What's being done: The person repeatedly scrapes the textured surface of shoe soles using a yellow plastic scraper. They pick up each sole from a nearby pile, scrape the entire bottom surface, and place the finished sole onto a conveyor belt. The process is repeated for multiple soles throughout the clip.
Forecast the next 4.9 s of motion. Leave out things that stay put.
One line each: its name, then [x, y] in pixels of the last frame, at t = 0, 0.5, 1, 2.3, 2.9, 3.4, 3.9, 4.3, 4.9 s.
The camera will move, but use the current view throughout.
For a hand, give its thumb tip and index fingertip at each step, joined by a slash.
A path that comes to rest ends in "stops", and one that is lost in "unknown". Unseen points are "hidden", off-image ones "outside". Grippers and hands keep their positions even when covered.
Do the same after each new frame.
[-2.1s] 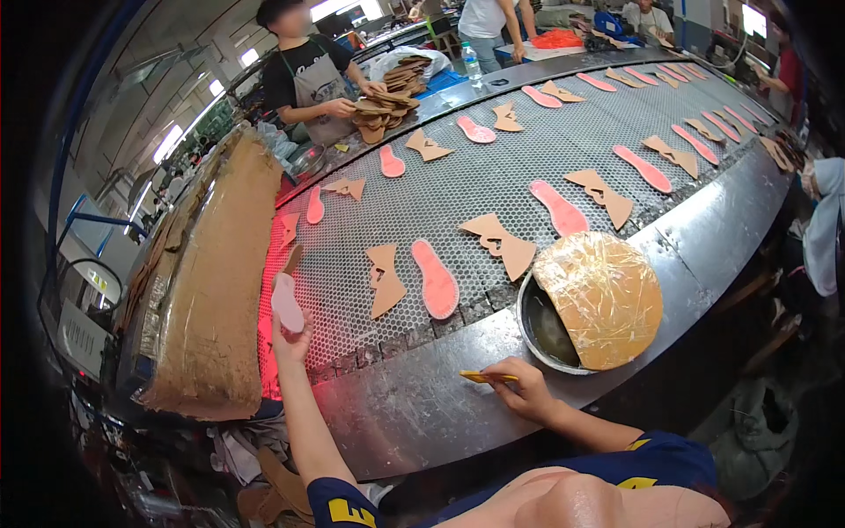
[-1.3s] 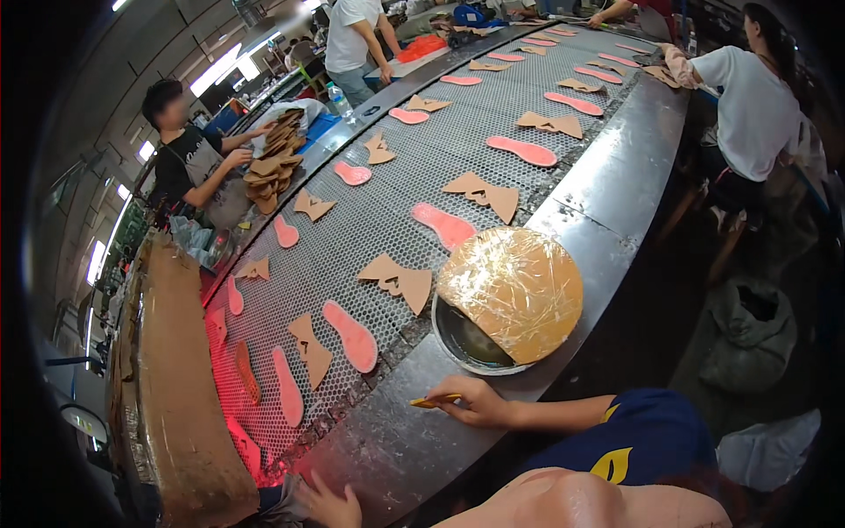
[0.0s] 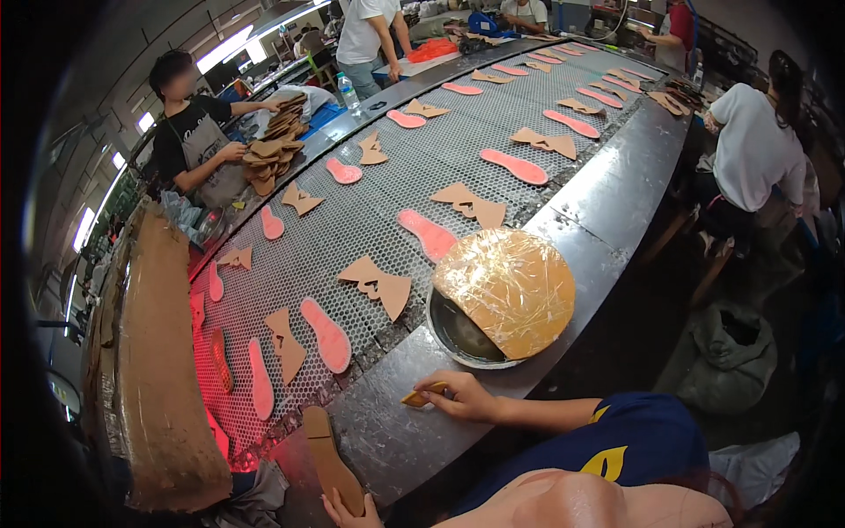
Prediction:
yellow plastic scraper brush: [422, 395] [429, 384] [424, 390] [488, 320] [488, 326] [416, 369] [420, 375] [431, 405] [454, 430]
tan rubber shoe sole: [333, 465] [308, 439] [346, 455] [376, 415] [406, 406] [416, 405] [426, 399] stops
tan rubber shoe sole: [326, 455] [366, 451] stops
left hand: [368, 495]/[333, 489] [313, 468]/[305, 473] [328, 449]/[307, 455] [364, 445]/[389, 422] [390, 444]/[418, 419] [401, 443]/[428, 416] [411, 436]/[438, 411] [404, 425]/[434, 402] [395, 429]/[436, 395]
right hand: [426, 396]/[417, 385] [435, 385]/[428, 379] [430, 391]/[422, 387] [495, 321]/[494, 316] [498, 321]/[494, 315] [432, 393]/[427, 368] [436, 398]/[433, 376] [449, 415]/[445, 401] [472, 436]/[464, 425]

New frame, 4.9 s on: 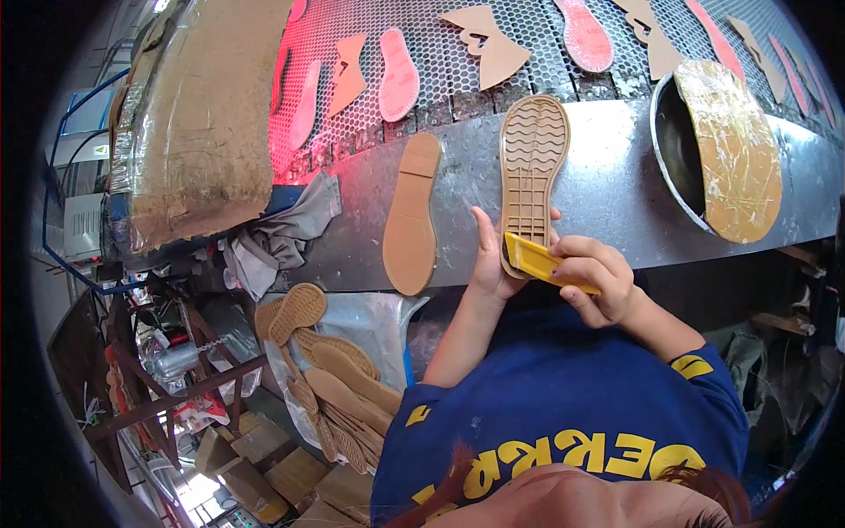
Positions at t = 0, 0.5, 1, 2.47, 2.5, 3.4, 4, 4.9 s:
yellow plastic scraper brush: [544, 264] [597, 171] [575, 135] [549, 259] [549, 259] [574, 193] [677, 167] [690, 154]
tan rubber shoe sole: [531, 185] [529, 186] [533, 189] [543, 190] [543, 191] [547, 195] [483, 211] [467, 236]
left hand: [464, 209]/[540, 196] [482, 200]/[543, 194] [490, 205]/[545, 201] [493, 197]/[547, 197] [494, 197]/[548, 196] [499, 198]/[556, 199] [547, 244]/[501, 181] [473, 295]/[388, 213]
right hand: [559, 290]/[561, 268] [620, 192]/[617, 181] [579, 166]/[586, 141] [579, 276]/[571, 263] [581, 272]/[571, 260] [608, 178]/[594, 187] [690, 165]/[685, 164] [712, 160]/[707, 153]

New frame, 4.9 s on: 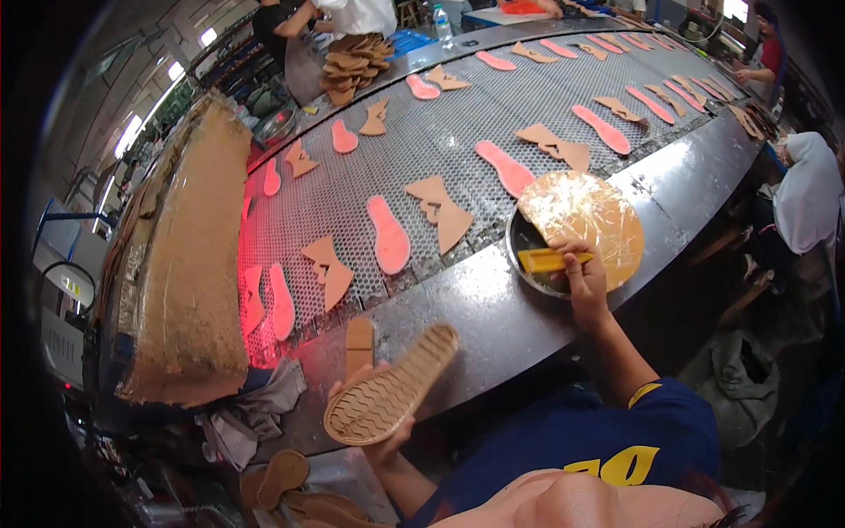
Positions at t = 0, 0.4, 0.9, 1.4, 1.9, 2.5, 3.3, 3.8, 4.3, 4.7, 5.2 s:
yellow plastic scraper brush: [549, 260] [506, 295] [468, 311] [448, 365] [456, 352] [447, 385] [469, 367] [473, 293] [455, 353] [446, 353] [459, 343]
tan rubber shoe sole: [393, 387] [408, 364] [422, 364] [425, 353] [429, 352] [449, 346] [457, 354] [408, 372] [443, 371] [445, 375] [451, 376]
left hand: [409, 426]/[335, 381] [455, 397]/[367, 382] [477, 401]/[387, 381] [462, 358]/[419, 334] [459, 380]/[413, 343] [493, 359]/[411, 345] [494, 383]/[412, 343] [351, 350]/[394, 318] [392, 335]/[438, 317] [398, 336]/[440, 320] [400, 335]/[446, 324]
right hand: [568, 253]/[563, 250] [536, 313]/[528, 289] [485, 339]/[484, 313] [469, 400]/[465, 368] [470, 385]/[471, 355] [481, 429]/[472, 396] [510, 380]/[509, 364] [492, 294]/[483, 280] [464, 357]/[449, 351] [458, 351]/[438, 353] [470, 342]/[448, 341]

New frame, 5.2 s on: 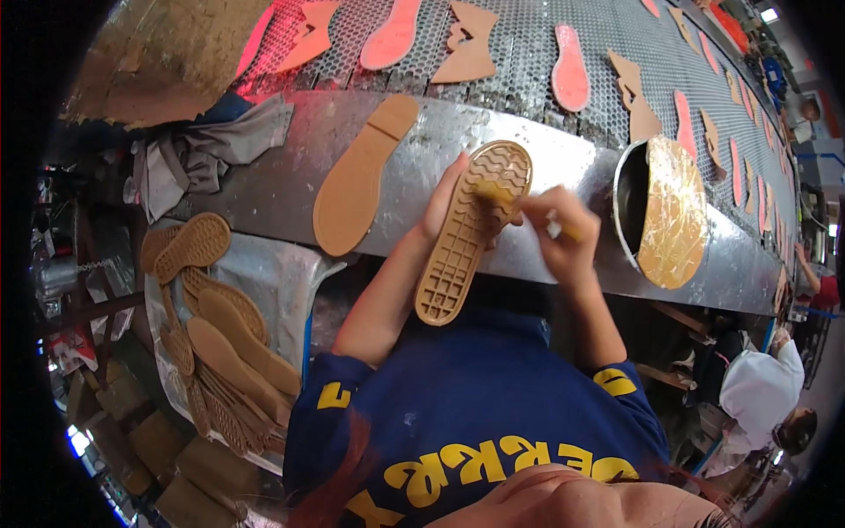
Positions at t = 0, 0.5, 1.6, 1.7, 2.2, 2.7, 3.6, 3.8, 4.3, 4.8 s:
yellow plastic scraper brush: [526, 210] [515, 222] [577, 166] [573, 172] [550, 175] [554, 180] [657, 227] [656, 222] [649, 225] [652, 200]
tan rubber shoe sole: [471, 231] [468, 229] [470, 184] [458, 89] outside stops
tan rubber shoe sole: [362, 176] [362, 176] [362, 176] [362, 172] [364, 156] [382, 151] [366, 127] [475, 168] [500, 190] [507, 194]
left hand: [456, 152]/[514, 178] [453, 147]/[509, 158] [420, 113]/[478, 105] [393, 25]/[452, 18] [393, 197]/[344, 143] [346, 201]/[331, 187] [382, 159]/[387, 127] [431, 199]/[474, 188] [449, 188]/[500, 204] [453, 192]/[506, 210]
right hand: [531, 218]/[522, 200] [518, 231]/[508, 214] [577, 177]/[584, 165] [571, 177]/[578, 163] [548, 179]/[553, 169] [548, 184]/[553, 174] [653, 236]/[667, 232] [656, 230]/[669, 224] [658, 231]/[667, 223] [669, 231]/[670, 219]

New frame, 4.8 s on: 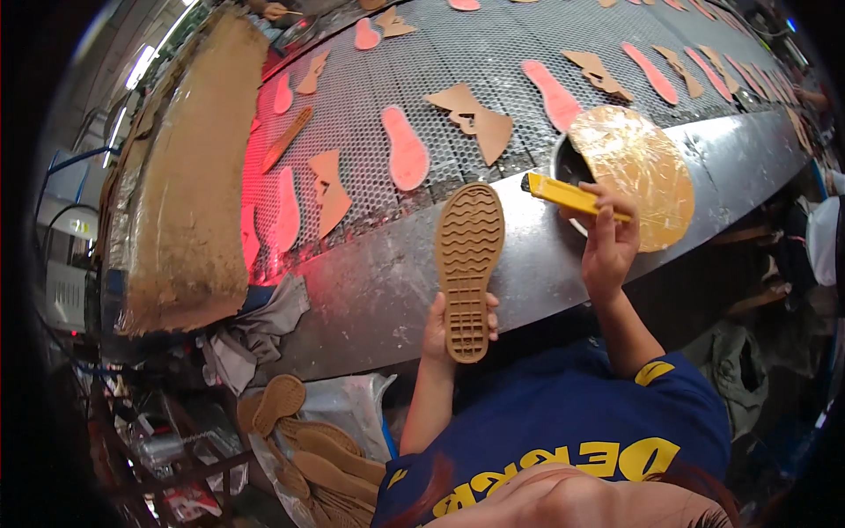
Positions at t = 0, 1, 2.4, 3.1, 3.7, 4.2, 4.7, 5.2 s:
yellow plastic scraper brush: [570, 197] [480, 248] [480, 346] [485, 330] [583, 206] [595, 209] [553, 242] [507, 289]
tan rubber shoe sole: [469, 271] [470, 283] [459, 283] [459, 282] [443, 281] [439, 309] [446, 312] [458, 312]
left hand: [432, 291]/[480, 280] [438, 315]/[482, 280] [422, 302]/[471, 269] [421, 299]/[462, 262] [450, 320]/[458, 268] [491, 311]/[446, 279] [497, 302]/[455, 279] [511, 302]/[466, 280]
right hand: [603, 208]/[598, 198] [505, 275]/[503, 258] [513, 370]/[507, 354] [518, 302]/[507, 304] [621, 226]/[620, 211] [616, 216]/[612, 204] [579, 252]/[579, 241] [524, 319]/[525, 302]

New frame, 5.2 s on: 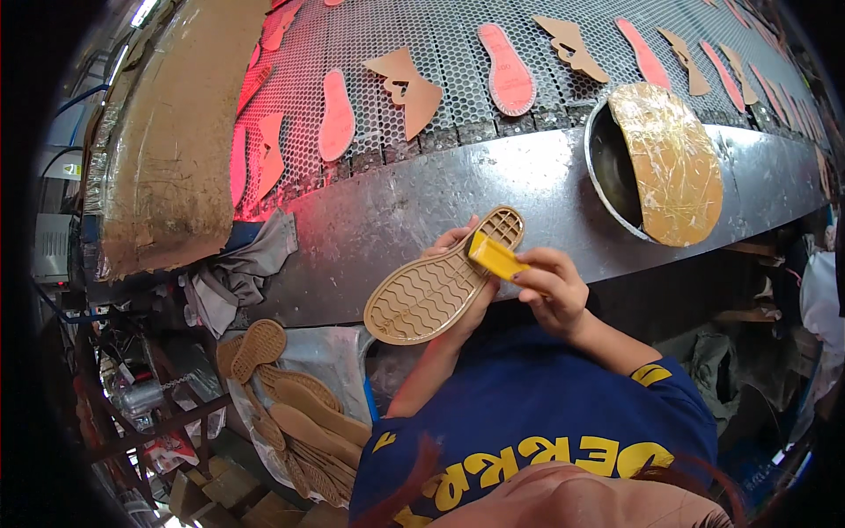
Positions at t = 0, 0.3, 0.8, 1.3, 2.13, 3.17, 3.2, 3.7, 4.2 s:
yellow plastic scraper brush: [500, 260] [525, 231] [527, 243] [491, 274] [466, 294] [472, 312] [473, 311] [559, 202] [531, 209]
tan rubber shoe sole: [442, 279] [446, 274] [459, 272] [476, 270] [486, 266] [482, 263] [482, 263] [470, 228] [494, 246]
left hand: [502, 272]/[456, 241] [504, 265]/[464, 236] [518, 262]/[475, 230] [526, 253]/[495, 221] [533, 247]/[508, 217] [532, 246]/[502, 218] [532, 245]/[502, 218] [468, 238]/[497, 210] [444, 241]/[512, 228]
right hand: [514, 297]/[518, 277] [537, 253]/[543, 239] [534, 274]/[543, 255] [497, 326]/[506, 298] [481, 350]/[487, 322] [510, 336]/[509, 323] [513, 332]/[512, 322] [574, 205]/[587, 186] [552, 217]/[546, 207]

